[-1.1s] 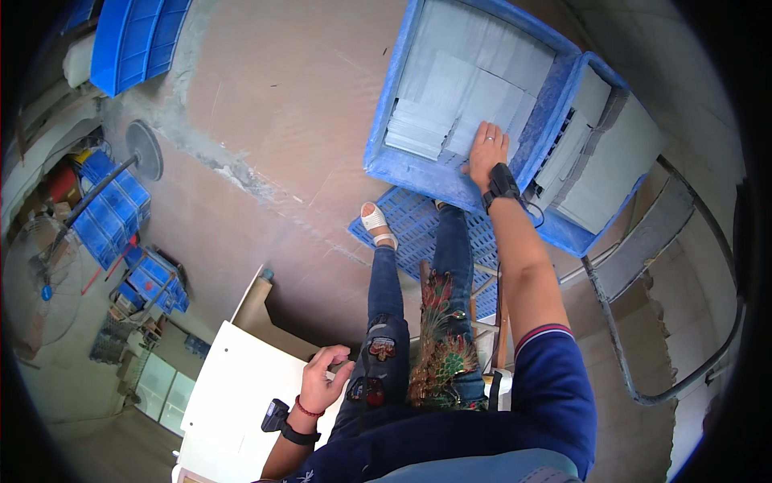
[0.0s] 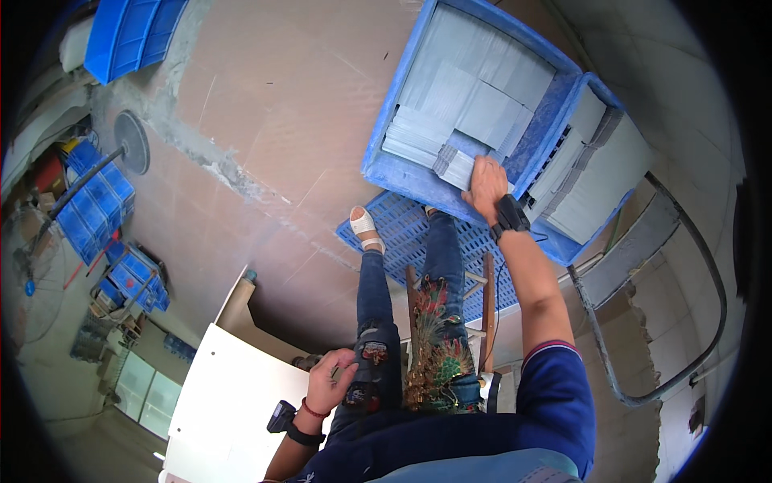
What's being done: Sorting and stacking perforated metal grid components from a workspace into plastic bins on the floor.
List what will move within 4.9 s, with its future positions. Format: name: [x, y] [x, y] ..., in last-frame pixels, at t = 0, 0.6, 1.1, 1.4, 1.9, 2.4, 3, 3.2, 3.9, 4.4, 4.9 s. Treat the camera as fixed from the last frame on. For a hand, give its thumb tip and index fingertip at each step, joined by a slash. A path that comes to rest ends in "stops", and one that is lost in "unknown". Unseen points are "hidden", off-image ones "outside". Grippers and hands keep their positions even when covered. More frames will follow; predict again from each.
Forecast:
light blue stack of round-patterned perforated sheets: [458, 168] [490, 267] [382, 436] outside outside [199, 448] [194, 451] [194, 451] [194, 451] [194, 451] hidden
stack of square-holed metal grids: [554, 167] [554, 167] [554, 167] [554, 167] [554, 167] [554, 167] [554, 167] [554, 167] [558, 157] [560, 159] [589, 244]
left hand: [355, 368]/[351, 358] [374, 358]/[360, 330] [364, 453]/[345, 386] outside outside [197, 450]/[195, 434] [181, 464]/[195, 464] [281, 411]/[280, 407] [347, 360]/[346, 361] [343, 355]/[342, 355] [343, 350]/[344, 352]
right hand: [467, 192]/[479, 158] [508, 287]/[523, 243] [411, 453]/[417, 382] outside outside [329, 416]/[337, 409] [459, 294]/[461, 299] [516, 238]/[514, 251] [538, 157]/[555, 163] [541, 163]/[556, 169] [599, 263]/[601, 254]

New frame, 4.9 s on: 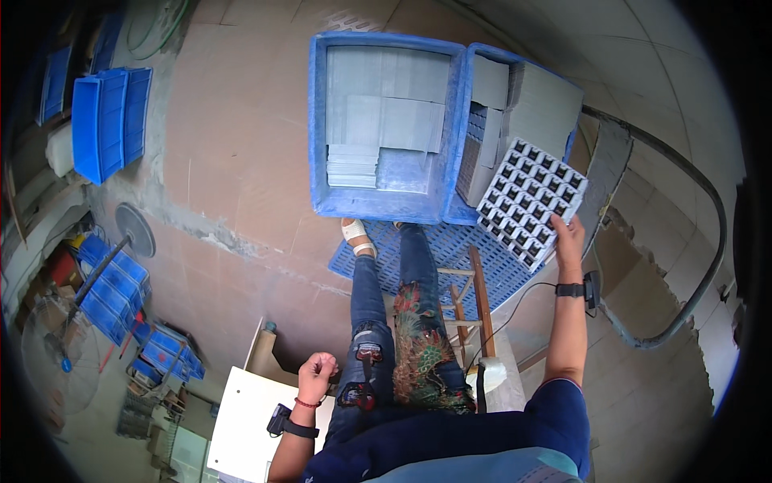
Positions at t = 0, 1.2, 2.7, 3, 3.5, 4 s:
stack of square-holed metal grids: [531, 202] [548, 151] stops
stack of gray finely perforated sheets: [478, 179] [479, 173] [367, 320] [344, 324] [352, 336] [343, 340]
left hand: [331, 359]/[334, 361] [334, 353]/[337, 356] [351, 340]/[354, 298] [326, 344]/[326, 307] [336, 358]/[334, 321] [329, 361]/[328, 324]
right hand: [555, 216]/[555, 206] [461, 183]/[487, 183] [388, 361]/[392, 319] [462, 185]/[479, 174] [470, 147]/[495, 145] [472, 148]/[493, 153]

